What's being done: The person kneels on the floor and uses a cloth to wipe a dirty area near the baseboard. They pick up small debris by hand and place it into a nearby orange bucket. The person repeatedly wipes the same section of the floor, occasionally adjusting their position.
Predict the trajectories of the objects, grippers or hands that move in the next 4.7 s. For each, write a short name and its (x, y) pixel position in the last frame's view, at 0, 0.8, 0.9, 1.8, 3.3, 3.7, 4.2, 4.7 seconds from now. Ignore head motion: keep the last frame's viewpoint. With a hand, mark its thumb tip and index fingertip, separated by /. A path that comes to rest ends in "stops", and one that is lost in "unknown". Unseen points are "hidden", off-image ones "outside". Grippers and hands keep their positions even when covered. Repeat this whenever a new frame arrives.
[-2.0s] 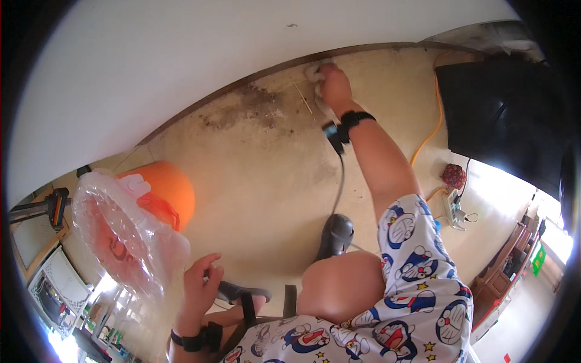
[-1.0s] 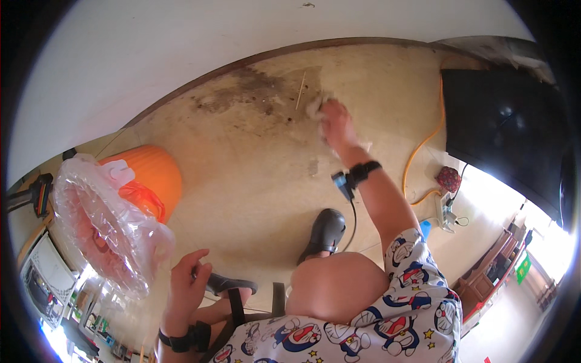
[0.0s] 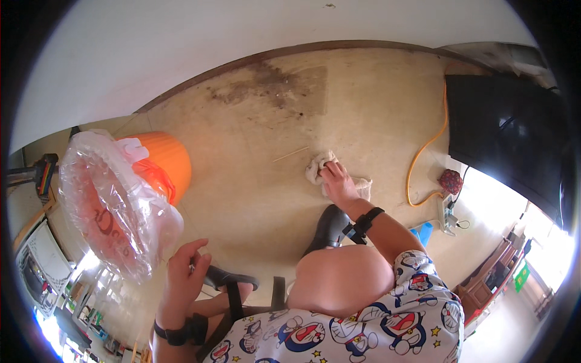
off-white cleaning cloth: (322, 171) (321, 61) (321, 61) (311, 106) (301, 106) (304, 63) (313, 166) (297, 100)
thin wooden stick: (290, 154) (290, 154) (290, 154) (290, 154) (287, 99) (282, 83) (281, 61) (281, 61)
left hand: (207, 258)/(204, 243) (209, 267)/(207, 252) (208, 269)/(205, 253) (209, 263)/(206, 248) (207, 263)/(203, 247) (200, 268)/(195, 252) (203, 264)/(198, 247) (207, 259)/(202, 243)
right hand: (327, 179)/(321, 172) (327, 66)/(325, 56) (326, 69)/(325, 58) (319, 119)/(313, 110) (312, 114)/(305, 105) (313, 68)/(309, 60) (318, 173)/(313, 168) (307, 106)/(301, 96)

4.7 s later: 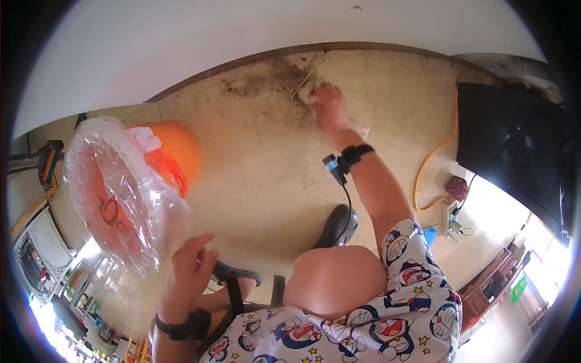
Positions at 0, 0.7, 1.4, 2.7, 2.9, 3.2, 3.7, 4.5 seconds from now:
off-white cleaning cloth: (311, 98) (321, 140) (304, 92) (302, 137) (298, 95) (297, 65) (308, 169) (292, 69)
left hand: (214, 254)/(210, 238) (213, 255)/(209, 239) (210, 249)/(210, 234) (212, 254)/(217, 246) (207, 250)/(213, 243) (203, 255)/(208, 248) (207, 260)/(213, 252) (205, 255)/(210, 247)
right hand: (321, 105)/(315, 95) (327, 153)/(322, 145) (314, 99)/(308, 90) (307, 147)/(304, 144) (307, 104)/(300, 97) (307, 70)/(301, 59) (313, 180)/(306, 171) (302, 76)/(294, 67)

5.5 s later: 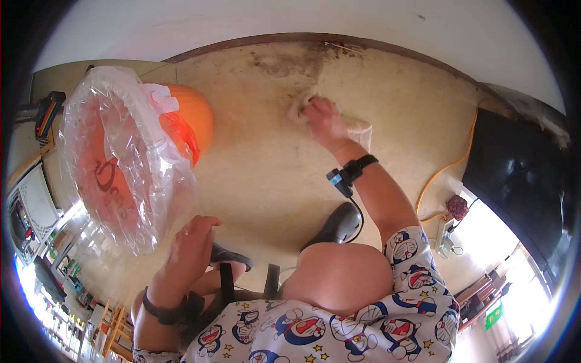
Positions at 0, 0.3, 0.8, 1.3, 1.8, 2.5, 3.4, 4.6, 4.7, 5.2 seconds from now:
off-white cleaning cloth: (303, 109) (316, 59) (319, 145) (294, 119) (304, 62) (286, 146) (292, 113) (318, 68) (296, 101) (280, 52)
left hand: (209, 230)/(215, 223) (202, 232)/(209, 226) (202, 243)/(209, 236) (207, 234)/(214, 223) (223, 266)/(230, 252) (241, 278)/(257, 267) (222, 261)/(232, 250) (228, 265)/(232, 233) (228, 271)/(235, 241) (222, 261)/(228, 238)
right hand: (311, 120)/(305, 110) (324, 67)/(320, 55) (321, 153)/(317, 145) (301, 125)/(296, 120) (315, 70)/(307, 57) (288, 154)/(284, 148) (292, 122)/(284, 113) (307, 84)/(302, 72) (296, 110)/(289, 102) (282, 64)/(280, 51)

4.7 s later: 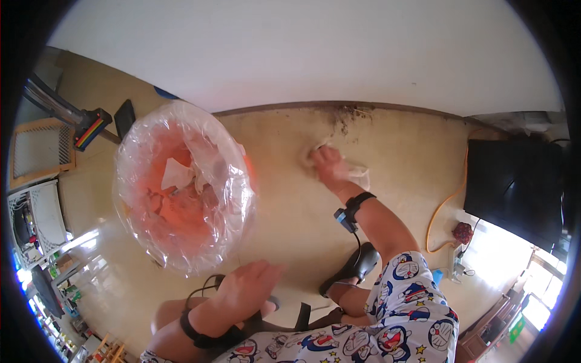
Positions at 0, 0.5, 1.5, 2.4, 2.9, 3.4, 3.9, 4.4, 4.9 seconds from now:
off-white cleaning cloth: (320, 157) (305, 115) (312, 119) (281, 120) (301, 141) (288, 117) (336, 125) (402, 232) (392, 234)
left hand: (270, 299)/(281, 270) (267, 288)/(275, 266) (266, 300)/(272, 273) (258, 272)/(268, 262) (269, 280)/(280, 271) (269, 298)/(272, 269) (269, 305)/(274, 280) (264, 276)/(276, 268) (267, 282)/(276, 273)
right hand: (319, 165)/(314, 158) (306, 125)/(305, 114) (311, 132)/(308, 120) (278, 127)/(272, 118) (298, 151)/(294, 142) (287, 124)/(283, 117) (350, 144)/(339, 133) (402, 242)/(397, 234) (387, 244)/(392, 230)

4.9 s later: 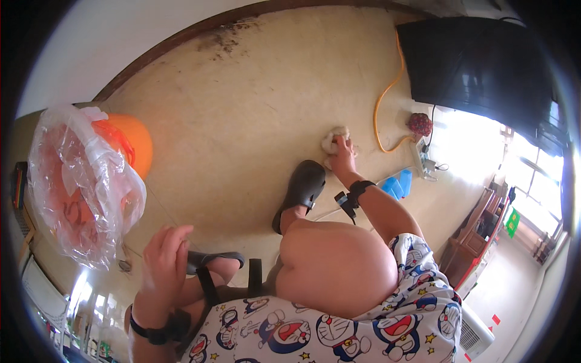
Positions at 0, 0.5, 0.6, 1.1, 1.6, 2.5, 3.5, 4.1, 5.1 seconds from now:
off-white cleaning cloth: (335, 143) (273, 74) (272, 86) (280, 162) (252, 123) (248, 117) (238, 87) (365, 135) (336, 117)
left hand: (182, 244)/(187, 231) (170, 252)/(172, 239) (167, 256)/(168, 243) (191, 267)/(178, 246) (163, 253)/(162, 238) (168, 258)/(167, 241) (175, 254)/(175, 248) (166, 251)/(169, 233) (179, 222)/(183, 204)
right hand: (333, 156)/(333, 139) (284, 87)/(277, 65) (287, 103)/(274, 83) (294, 174)/(287, 175) (264, 147)/(248, 142) (257, 130)/(238, 128) (245, 102)/(224, 93) (367, 128)/(365, 108) (342, 120)/(347, 104)

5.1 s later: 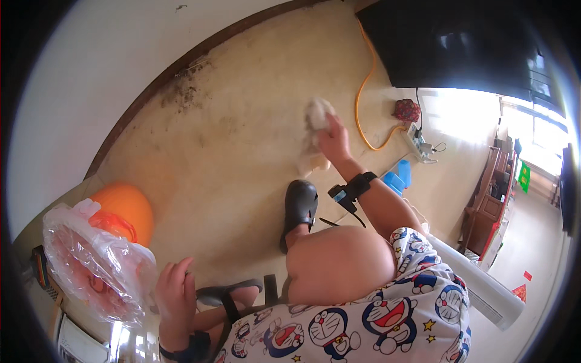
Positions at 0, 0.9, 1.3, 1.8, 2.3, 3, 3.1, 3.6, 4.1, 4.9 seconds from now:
off-white cleaning cloth: (317, 130) (318, 138) (347, 123) (300, 74) (300, 130) (260, 139) (269, 151) (219, 148) (172, 132) (180, 93)
left hand: (190, 276)/(189, 261) (188, 272)/(188, 258) (191, 274)/(188, 260) (193, 280)/(192, 267) (195, 297)/(191, 283) (199, 295)/(194, 282) (200, 293)/(196, 282) (195, 297)/(190, 286) (200, 317)/(195, 306) (199, 294)/(195, 283)
right hand: (323, 132)/(325, 113) (325, 143)/(321, 129) (347, 120)/(351, 109) (300, 86)/(293, 71) (315, 143)/(301, 127) (277, 155)/(256, 154) (281, 164)/(263, 167) (221, 163)/(200, 171) (184, 156)/(157, 159) (194, 109)/(180, 91)

